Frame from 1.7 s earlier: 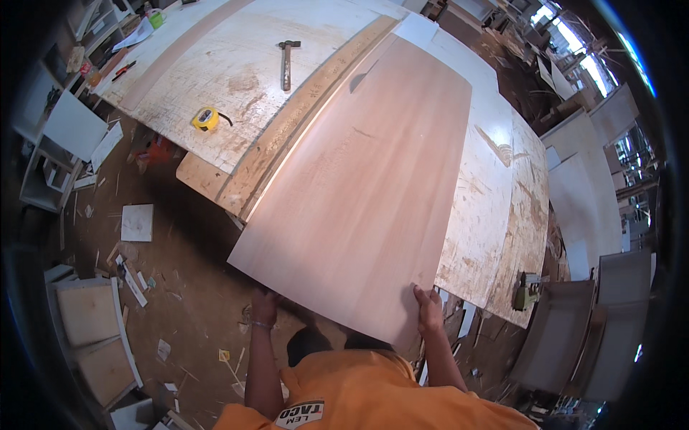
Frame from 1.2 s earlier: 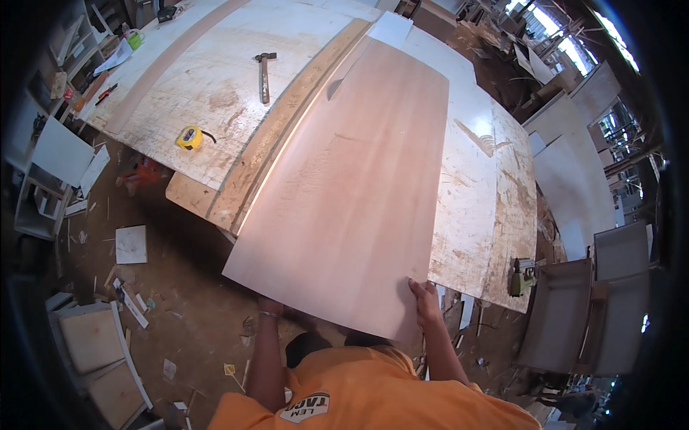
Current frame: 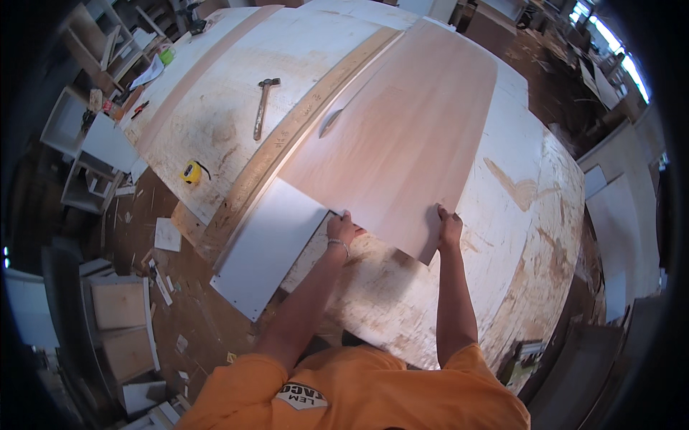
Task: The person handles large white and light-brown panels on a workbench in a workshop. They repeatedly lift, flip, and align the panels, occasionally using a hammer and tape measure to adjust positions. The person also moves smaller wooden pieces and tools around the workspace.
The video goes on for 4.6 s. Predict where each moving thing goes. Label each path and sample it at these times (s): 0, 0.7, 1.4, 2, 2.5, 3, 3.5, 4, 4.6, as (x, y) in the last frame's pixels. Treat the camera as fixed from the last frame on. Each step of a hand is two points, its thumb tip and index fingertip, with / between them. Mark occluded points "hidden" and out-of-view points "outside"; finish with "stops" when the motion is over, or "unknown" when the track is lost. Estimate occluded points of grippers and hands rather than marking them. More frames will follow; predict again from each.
large light-brown wood-grain laminate sheet: (404, 140) (432, 108) (462, 148) (453, 167) (453, 161) (460, 142) (444, 197) (282, 328) (230, 365)
long laminate strip with dark gray back: hidden (378, 71) (348, 82) (322, 85) (288, 84) (253, 84) (233, 93) stops
left hand: (347, 210)/(353, 217) (393, 166)/(394, 172) (374, 64)/(367, 56) (357, 83)/(351, 76) (321, 19)/(318, 17) (178, 101)/(173, 95) (365, 313)/(362, 283) (191, 397)/(184, 378) outside
right hand: (441, 207)/(439, 207) (463, 157)/(463, 156) (511, 198)/(510, 207) (515, 201)/(511, 212) (514, 203)/(512, 212) (509, 211)/(503, 220) (449, 308)/(433, 300) (385, 343)/(384, 333) (304, 377)/(303, 369)

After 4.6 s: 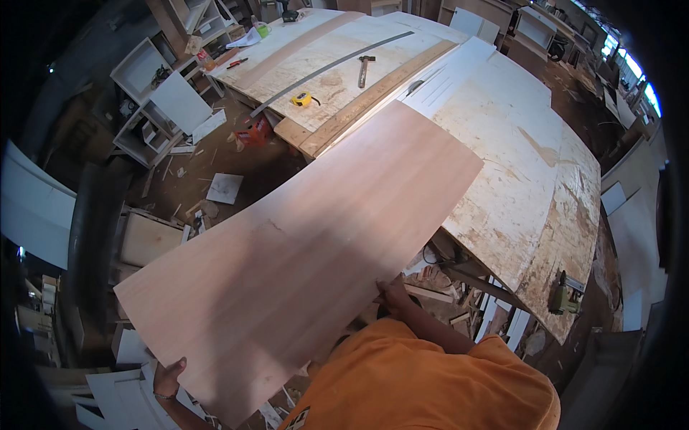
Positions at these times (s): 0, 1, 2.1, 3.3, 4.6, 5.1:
large light-brown wood-grain laminate sheet: (312, 242) (386, 184) (434, 133) (439, 124) (436, 126) (443, 113)
left hand: (184, 366)/(174, 346) (250, 286)/(247, 284) (366, 209)/(365, 210) (373, 201)/(372, 204) (367, 200)/(365, 204) (407, 193)/(409, 200)
right hand: (378, 279)/(375, 276) (448, 193)/(445, 204) (442, 215)/(437, 217) (447, 199)/(446, 201) (446, 202)/(446, 203) (459, 184)/(459, 184)

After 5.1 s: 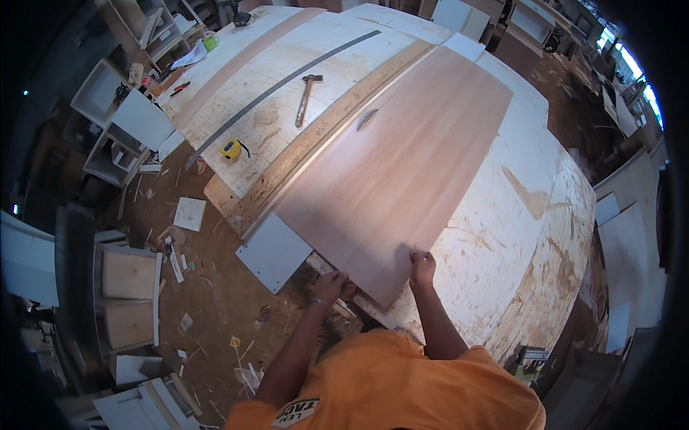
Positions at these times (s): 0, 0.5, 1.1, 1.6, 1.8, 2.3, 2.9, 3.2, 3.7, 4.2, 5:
large light-brown wood-grain laminate sheet: (401, 161) (421, 141) (453, 113) (457, 101) (482, 121) (468, 141) (467, 143) (475, 126) (489, 191) (461, 247) (315, 391)
thin laminate offcut strip: hidden hidden hidden (433, 75) (433, 75) (395, 91) (388, 55) (414, 18) (134, 298) (230, 313) (230, 313)
left hand: (345, 272)/(349, 277) (378, 226)/(382, 235) (407, 185)/(410, 195) (437, 165)/(438, 175) (471, 155)/(463, 162) (391, 95)/(381, 84) (378, 54)/(374, 49) outside (129, 296)/(127, 298) (263, 356)/(257, 343) outside/(221, 422)
right hand: (412, 253)/(414, 250) (443, 210)/(442, 214) (463, 174)/(462, 178) (482, 154)/(485, 159) (513, 170)/(512, 174) (517, 170)/(517, 177) (515, 170)/(516, 178) (516, 175)/(517, 185) (506, 265)/(502, 277) (462, 326)/(453, 325) (338, 340)/(338, 314)

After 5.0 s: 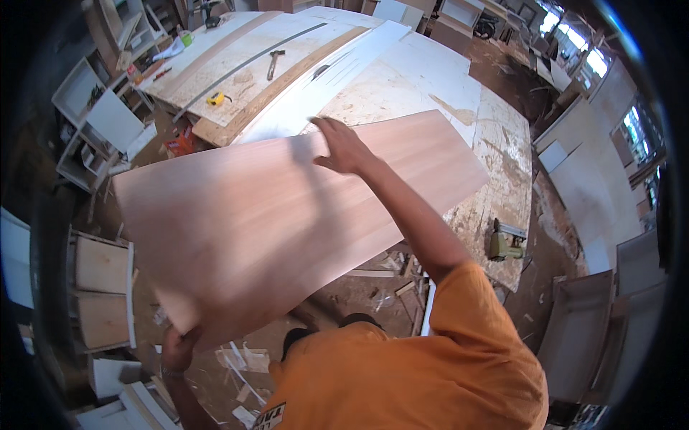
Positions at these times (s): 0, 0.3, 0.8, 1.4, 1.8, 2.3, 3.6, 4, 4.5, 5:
large light-brown wood-grain laminate sheet: (301, 210) (234, 230) (175, 189) (242, 221) (275, 273) (229, 310) (252, 196) (265, 170) (291, 147) (297, 156)
left hand: (200, 331)/(199, 321) (116, 390)/(114, 383) unknown
right hand: (315, 160)/(312, 122) (245, 174)/(224, 140) (175, 40)/(184, 29) (378, 163)/(366, 158) (368, 233)/(364, 229) (353, 257)/(351, 253) (317, 192)/(323, 197) (336, 163)/(348, 167) (369, 119)/(377, 124) (302, 235)/(303, 241)

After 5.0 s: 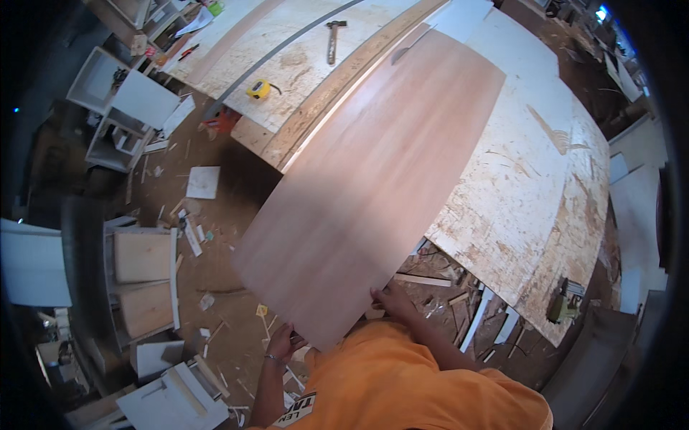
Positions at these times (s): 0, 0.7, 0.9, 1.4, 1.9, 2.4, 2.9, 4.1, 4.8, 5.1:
large light-brown wood-grain laminate sheet: (377, 177) (411, 117) (423, 104) (438, 79) (451, 64) (456, 60) (496, 76) (492, 79) (507, 94) (513, 110)
long light-brown laminate strip: hidden hidden hidden hidden hidden (465, 20) (465, 20) outside outside (232, 16)
left hand: (291, 322)/(300, 323) (362, 225)/(369, 234) (375, 204)/(383, 212) (409, 150)/(414, 160) (431, 115)/(436, 127) (447, 92)/(452, 104) (462, 23)/(459, 19) outside (220, 15)/(213, 15) (198, 45)/(190, 47)
right hand: (378, 286)/(377, 287) (409, 225)/(414, 217) (420, 201)/(428, 194) (452, 148)/(458, 150) (472, 117)/(476, 122) (478, 97)/(485, 102) (519, 112)/(525, 127) (527, 116)/(530, 129) (529, 172)/(533, 184) (488, 273)/(476, 279)

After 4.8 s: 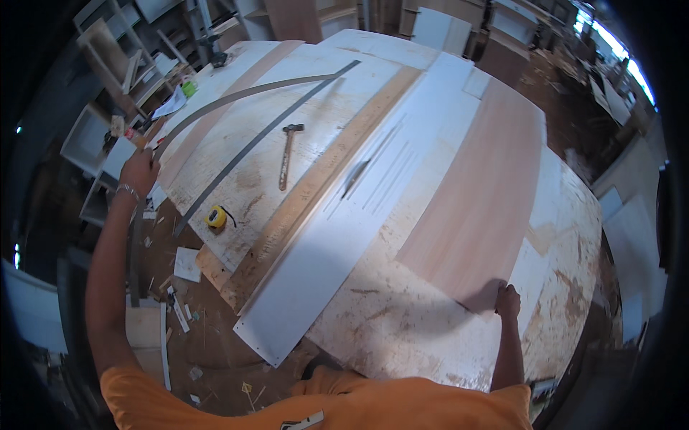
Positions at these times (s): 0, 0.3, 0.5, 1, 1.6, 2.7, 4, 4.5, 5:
large light-brown wood-grain laminate sheet: (484, 193) (493, 206) stops
long laminate strip with dark gray back: (258, 137) (258, 137) (258, 137) (258, 137) (258, 137) (258, 137) (258, 137) (272, 125) (268, 118)
long light-brown laminate strip: (178, 129) (167, 160) (158, 180) (146, 229) (163, 223) (190, 216) (189, 159) (172, 153) (173, 140)
left hand: (155, 160)/(150, 157) (142, 195)/(136, 195) (141, 205)/(134, 206) (128, 252)/(123, 254) (135, 274)/(133, 273) (155, 272)/(151, 258) (172, 215)/(170, 212) (185, 176)/(187, 181) (191, 159)/(195, 160)
right hand: (502, 283)/(507, 292) (440, 395)/(430, 396) (429, 397)/(420, 388) (442, 382)/(440, 366) (439, 379)/(436, 369) (248, 362)/(260, 364) (186, 222)/(195, 222) (160, 209)/(165, 214) (162, 201)/(165, 202)

